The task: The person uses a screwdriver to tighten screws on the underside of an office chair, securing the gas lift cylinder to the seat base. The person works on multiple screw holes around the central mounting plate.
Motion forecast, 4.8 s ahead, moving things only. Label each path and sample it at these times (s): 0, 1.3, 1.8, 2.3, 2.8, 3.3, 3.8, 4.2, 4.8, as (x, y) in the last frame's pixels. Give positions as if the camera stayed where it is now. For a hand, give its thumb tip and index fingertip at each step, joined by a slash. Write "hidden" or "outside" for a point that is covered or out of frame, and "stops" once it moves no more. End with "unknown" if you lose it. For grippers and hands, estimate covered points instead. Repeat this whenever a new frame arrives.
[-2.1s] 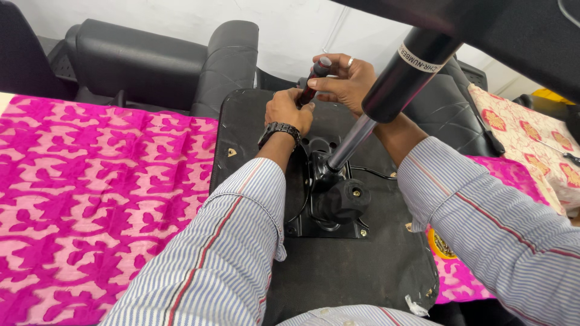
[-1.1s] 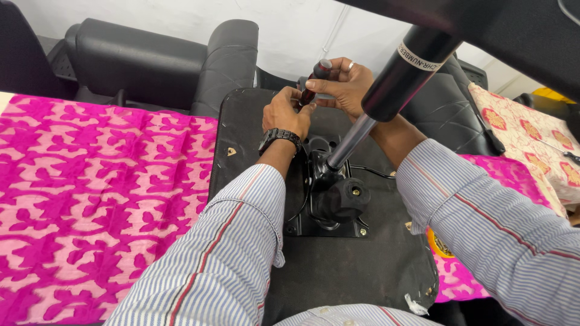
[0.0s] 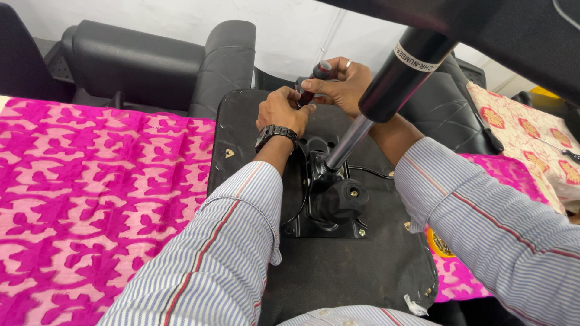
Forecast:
right hand: (308, 82)/(316, 72) (306, 83)/(310, 68) (304, 84)/(310, 69) (304, 84)/(308, 76) (303, 85)/(312, 74) (306, 90)/(310, 65) (307, 86)/(316, 40) (308, 84)/(312, 50) (306, 85)/(310, 53)

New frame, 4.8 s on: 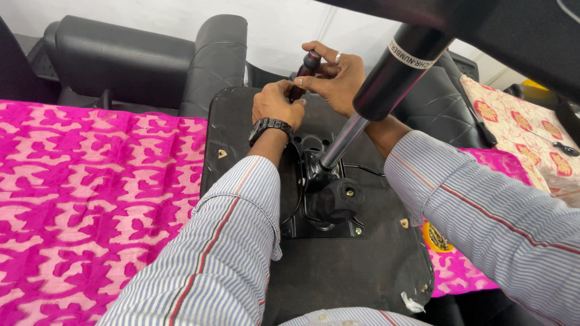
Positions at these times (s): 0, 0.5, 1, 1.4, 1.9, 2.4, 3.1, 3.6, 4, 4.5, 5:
red and black screwdriver: (298, 89) (298, 88) (298, 89) (300, 86) (297, 85) (297, 84) (296, 87) (296, 86) (339, 75) (368, 135) (379, 159)
left hand: (303, 102)/(296, 89) (303, 102)/(296, 90) (303, 102)/(297, 90) (305, 100)/(297, 87) (280, 131)/(279, 132) (281, 140)/(283, 143) (283, 142)/(282, 142) (283, 150)/(280, 128) (290, 160)/(280, 130) (289, 169)/(285, 139) (286, 180)/(290, 159)
right hand: (300, 80)/(304, 47) (300, 80)/(304, 48) (300, 79)/(303, 49) (303, 76)/(304, 46) (300, 72)/(302, 46) (299, 71)/(301, 47) (298, 75)/(305, 50) (298, 75)/(307, 49) (373, 62)/(381, 56) (378, 130)/(369, 134) (369, 136)/(376, 147)

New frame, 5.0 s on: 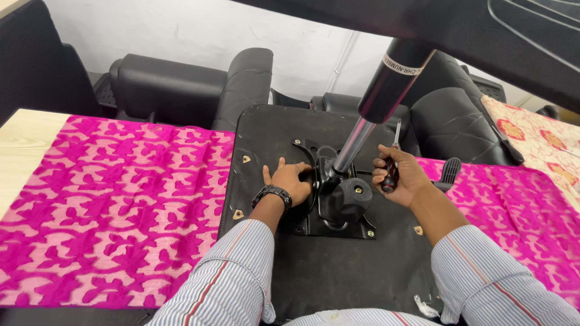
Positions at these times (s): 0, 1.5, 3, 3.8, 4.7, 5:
red and black screwdriver: (392, 166) (340, 149) (228, 210) (238, 227) (273, 228) (286, 212)
black office chair seat with gas lift and base: (333, 187) (333, 187) (327, 173) (316, 174) (303, 188) (304, 188)
left hand: (306, 186)/(311, 168) (317, 129)/(317, 142) (199, 145)/(202, 168) (219, 161)/(217, 183) (267, 163)/(263, 178) (290, 151)/(290, 169)
right hand: (382, 145)/(389, 155) (404, 133)/(392, 137) (353, 53)/(380, 69) (343, 72)/(350, 86) (326, 88)/(351, 84) (332, 88)/(339, 88)

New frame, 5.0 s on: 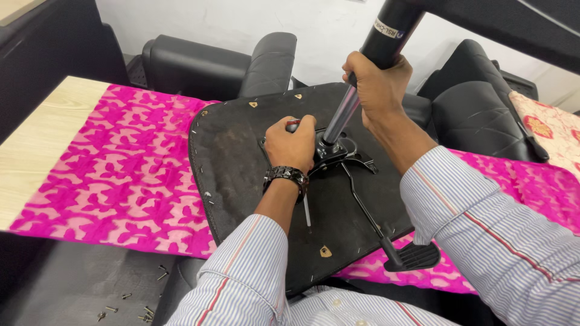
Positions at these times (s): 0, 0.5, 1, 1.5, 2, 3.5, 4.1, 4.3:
red and black screwdriver: (302, 177) (322, 177) (335, 186) (333, 192) (338, 170) (334, 116) (334, 89) (333, 89)
black office chair seat with gas lift and base: (319, 158) (317, 164) (317, 161) (313, 161) (312, 159) (292, 170) (312, 156) (312, 156)
left hand: (308, 120)/(308, 137) (341, 132)/(336, 150) (361, 150)/(352, 166) (359, 162)/(350, 167) (351, 174)/(348, 179) (368, 101)/(339, 95) (379, 77)/(347, 63) (380, 76)/(346, 65)
right hand: (349, 61)/(356, 61) (343, 71)/(347, 73) (347, 71)/(354, 69) (340, 69)/(346, 73) (337, 70)/(343, 74) (371, 183)/(369, 177) stops

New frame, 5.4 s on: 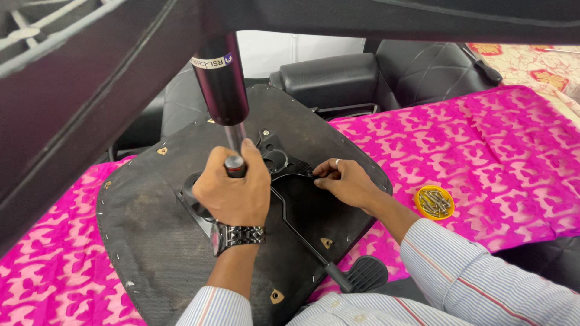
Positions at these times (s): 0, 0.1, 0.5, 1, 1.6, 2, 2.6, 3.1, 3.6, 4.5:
red and black screwdriver: (235, 168) (261, 158) (319, 164) stops
left hand: (247, 134)/(240, 167) (276, 137)/(268, 162) (321, 179)/(316, 163) stops
right hand: (320, 183)/(318, 176) (319, 183)/(318, 176) (327, 183)/(320, 175) (351, 178)/(351, 172) (423, 195)/(428, 190) (429, 194)/(427, 193) (427, 175)/(433, 174) (346, 176)/(343, 176) stops

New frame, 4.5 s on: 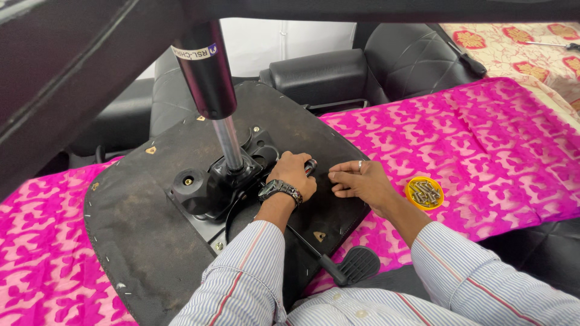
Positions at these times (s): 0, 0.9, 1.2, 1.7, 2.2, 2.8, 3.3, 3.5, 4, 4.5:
red and black screwdriver: (309, 167) (308, 166) (309, 167) (310, 167) (310, 167) (319, 161) (302, 197) (302, 189) (321, 192) (361, 181)
small metal screw: (329, 175) (329, 174) (330, 174) hidden hidden hidden (336, 161) (331, 163) (334, 149) (294, 136)
left hand: (311, 181)/(310, 159) (311, 180)/(310, 160) (312, 180)/(308, 158) (316, 181)/(312, 159) (316, 181)/(311, 160) (324, 172)/(321, 164) (330, 163)/(333, 164) (331, 165)/(330, 170) (330, 151)/(337, 160) (296, 140)/(292, 140)
right hand: (333, 174)/(332, 173) (332, 175)/(331, 173) (332, 174)/(331, 173) (336, 171)/(334, 171) (335, 171)/(333, 172) (341, 156)/(337, 158) (342, 155)/(335, 156) (337, 160)/(329, 158) (329, 150)/(321, 166) (348, 145)/(342, 143)

